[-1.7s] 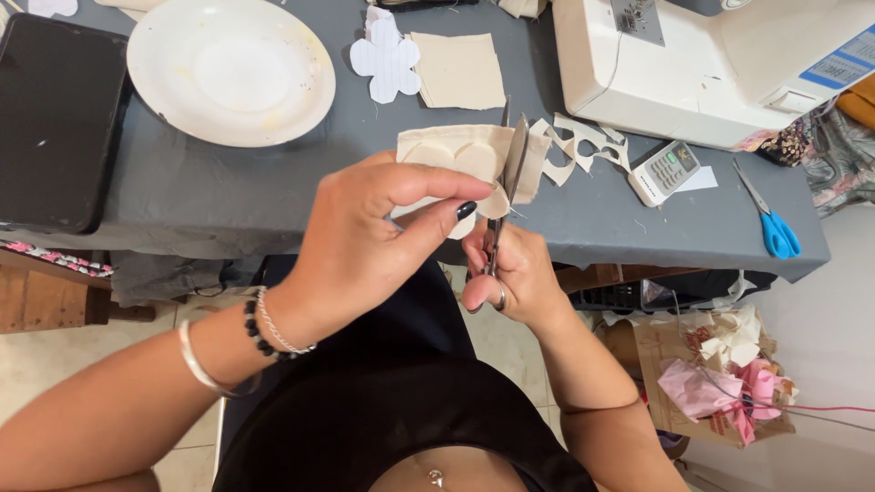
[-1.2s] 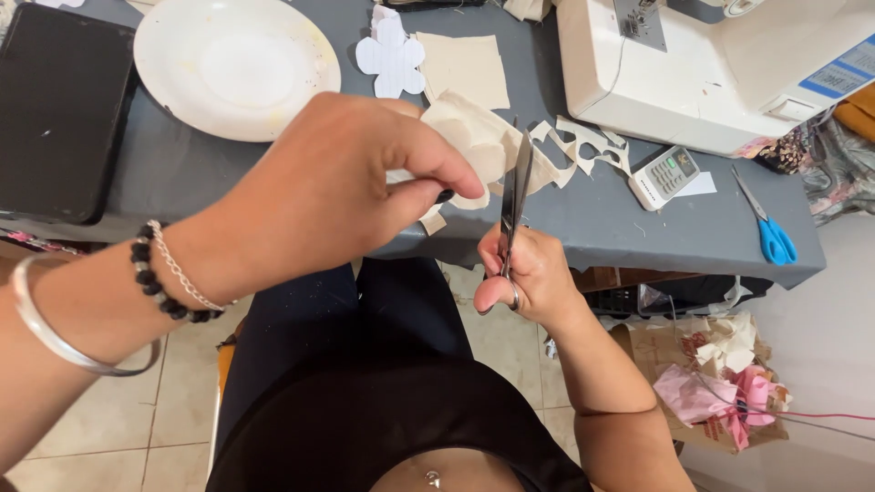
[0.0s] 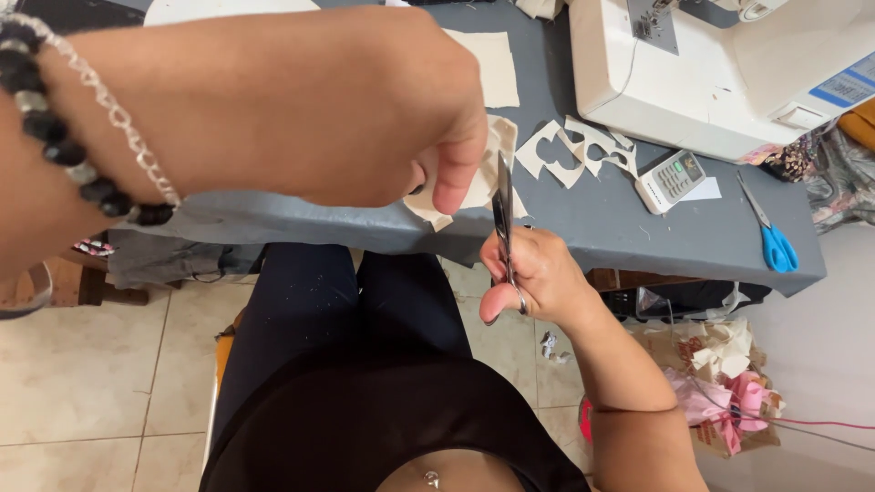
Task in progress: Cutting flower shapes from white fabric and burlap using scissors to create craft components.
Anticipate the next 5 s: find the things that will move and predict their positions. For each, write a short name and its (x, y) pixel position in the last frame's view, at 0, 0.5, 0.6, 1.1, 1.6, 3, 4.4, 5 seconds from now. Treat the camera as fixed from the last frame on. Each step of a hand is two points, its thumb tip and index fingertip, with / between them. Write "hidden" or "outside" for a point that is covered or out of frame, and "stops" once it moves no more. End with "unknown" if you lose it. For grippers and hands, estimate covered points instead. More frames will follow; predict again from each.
silver metal scissors: (505, 230) (507, 228) (509, 228) (505, 228) (503, 224) (513, 212) (533, 195) (541, 177)
cream fabric flower cutout: (481, 171) (494, 169) (494, 173) (489, 183) (483, 177) (475, 188) (471, 156) (475, 115)
cream fabric offcuts: hidden hidden hidden hidden hidden (546, 185) (425, 189) (425, 189)
left hand: (404, 165)/(424, 219) (412, 164)/(435, 211) (413, 164)/(442, 217) (398, 160)/(420, 213) (409, 146)/(418, 195) (454, 209)/(501, 194) (435, 140)/(478, 169) (432, 62)/(486, 123)
right hand: (491, 310)/(503, 272) (494, 309)/(500, 275) (501, 314)/(495, 271) (496, 313)/(500, 269) (496, 308)/(508, 268) (490, 296)/(500, 270) (515, 274)/(527, 239) (525, 251)/(543, 222)

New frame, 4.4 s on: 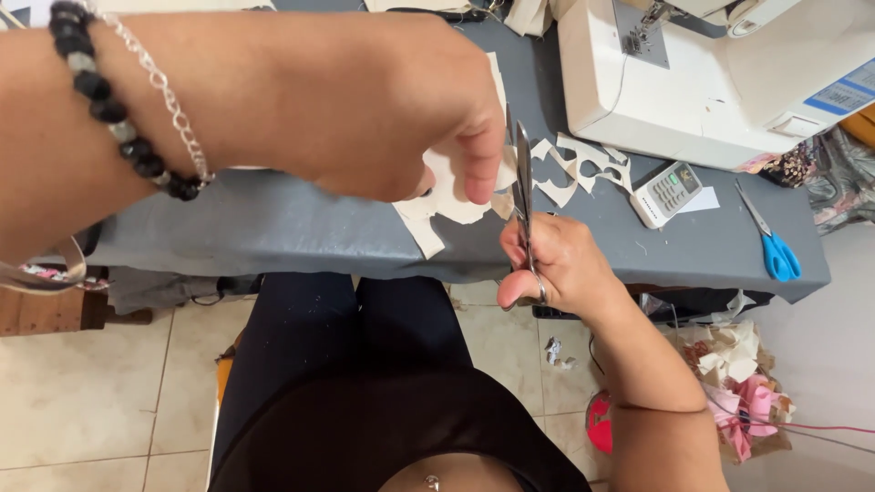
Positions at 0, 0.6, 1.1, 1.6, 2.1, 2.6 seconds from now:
silver metal scissors: (525, 216) (533, 197) (521, 145) (522, 175) (664, 228) (706, 215)
cream fabric flower cutout: (458, 184) (460, 145) (396, 180) (327, 190) (306, 183) (306, 183)
cream fabric offcuts: (418, 225) (418, 225) (418, 225) (418, 225) (427, 167) (563, 178)
left hand: (420, 173)/(465, 198) (414, 98)/(471, 153) (385, 212)/(420, 181) (321, 210)/(310, 205) (403, 217)/(430, 203) (539, 172)/(524, 185)
right hand: (508, 297)/(521, 258) (518, 272)/(537, 240) (531, 212)/(543, 183) (533, 225)/(543, 186) (636, 262)/(676, 204) (680, 248)/(655, 206)

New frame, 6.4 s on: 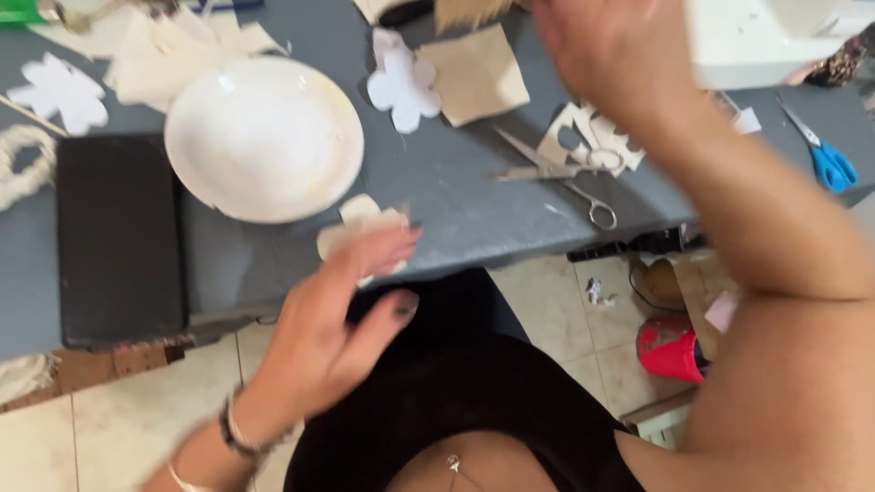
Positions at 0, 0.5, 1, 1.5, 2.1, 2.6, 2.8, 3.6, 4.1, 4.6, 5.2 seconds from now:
silver metal scissors: (561, 172) (561, 172) (596, 188) (703, 137) (654, 267) (598, 245) (595, 244) (599, 255) (596, 258) (607, 247) (582, 223)
large burlap sheet: (472, 14) (524, 146) (520, 184) (500, 188) (497, 203) (497, 194) (497, 190) (498, 193) (501, 198) (501, 180) (526, 173)
left hand: (408, 295)/(397, 215) (474, 159)/(483, 91) (475, 238)/(488, 156) (495, 241)/(511, 217) (539, 264)/(533, 259) (525, 254)/(532, 242) (522, 262)/(530, 245) (530, 281)/(541, 261) (538, 301)/(552, 278) (511, 274)/(486, 199) (501, 214)/(508, 156)
right hand: (526, 26)/(540, 36) (571, 198)/(576, 188) (640, 205)/(614, 170) (700, 171)/(695, 149) (689, 312)/(671, 305) (622, 277)/(626, 271) (626, 283)/(628, 273) (632, 290)/(633, 281) (629, 297)/(603, 292) (623, 295)/(639, 275) (618, 289)/(599, 265)

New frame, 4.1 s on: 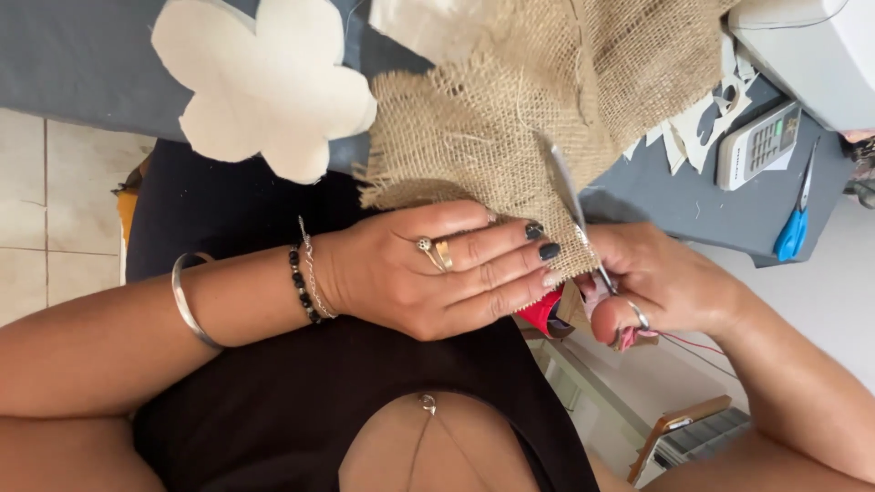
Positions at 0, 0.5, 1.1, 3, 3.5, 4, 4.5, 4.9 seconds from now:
silver metal scissors: (585, 243) (599, 231) (605, 199) (824, 145) outside (822, 192) (759, 228) (806, 269)
large burlap sheet: (547, 109) (653, 91) (717, 107) hidden hidden hidden hidden hidden
small burlap strip: hidden hidden hidden hidden hidden (607, 243) (593, 213) (616, 248)
left hand: (513, 296)/(547, 271) (540, 292)/(583, 115) (562, 151)/(673, 37) unknown
right hand: (614, 325)/(566, 283) (588, 299)/(615, 283) (606, 309)/(586, 255) (773, 219)/(709, 155) (813, 224)/(863, 127) (714, 179)/(716, 166) (704, 299)/(645, 191) (673, 249)/(681, 236)

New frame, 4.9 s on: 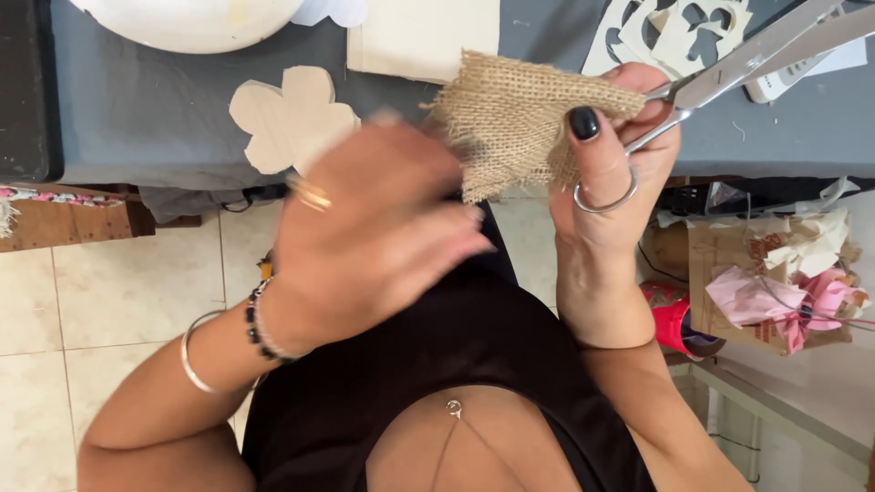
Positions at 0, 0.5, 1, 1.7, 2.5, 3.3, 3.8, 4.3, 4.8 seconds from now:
silver metal scissors: (700, 87) (687, 123) (638, 184) (333, 65) (437, 62) (510, 64) (513, 90) (599, 84) (547, 77)
cream fabric flower cutout: (293, 120) (293, 120) (293, 120) (300, 113) (323, 198) (360, 158) (392, 167) (381, 149) (418, 111)
small burlap strip: (526, 123) (505, 158) (467, 169) (157, 198) (246, 139) (346, 150) (360, 156) (362, 146) (409, 135)
left hand: (490, 232)/(476, 215) (468, 183)/(503, 151) (426, 221)/(459, 186) (183, 243)/(129, 199) (257, 205)/(255, 168) (344, 171)/(295, 114) (337, 166)/(381, 159) (343, 181)/(348, 131) (411, 180)/(367, 51)
right hand: (579, 113)/(600, 109) (572, 145)/(596, 97) (518, 204)/(564, 195) (309, 109)/(330, 54) (377, 166)/(404, 116) (400, 146)/(469, 85) (404, 128)/(468, 94) (454, 117)/(516, 86) (459, 98)/(510, 80)

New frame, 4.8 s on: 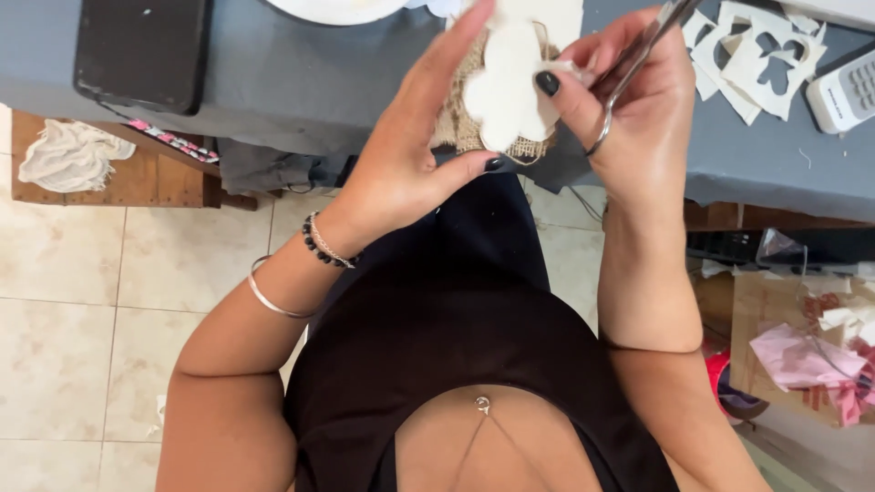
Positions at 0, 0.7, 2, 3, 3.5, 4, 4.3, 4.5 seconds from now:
silver metal scissors: (636, 57) hidden (501, 97) (603, 67) (591, 132) (610, 129) (591, 130) (589, 133)
cream fabric flower cutout: (509, 85) (851, 234) (431, 153) (447, 150) (462, 163) (478, 171) (475, 182) (483, 185)
small burlap strip: (499, 102) (495, 88) (442, 141) (460, 125) (466, 129) (471, 130) (466, 134) (463, 132)
left hand: (492, 146)/(483, 19) (428, 112)/(424, 53) (395, 167)/(423, 169) (437, 171)/(442, 179) (445, 186)/(449, 169) (451, 169)/(413, 200) (479, 176)/(487, 172) (491, 175)/(489, 165)
right hand: (552, 72)/(600, 60) outside (465, 124)/(489, 115) (542, 68)/(564, 70) (509, 188)/(548, 183) (519, 176)/(555, 174) (516, 178)/(550, 173) (530, 176)/(560, 165)

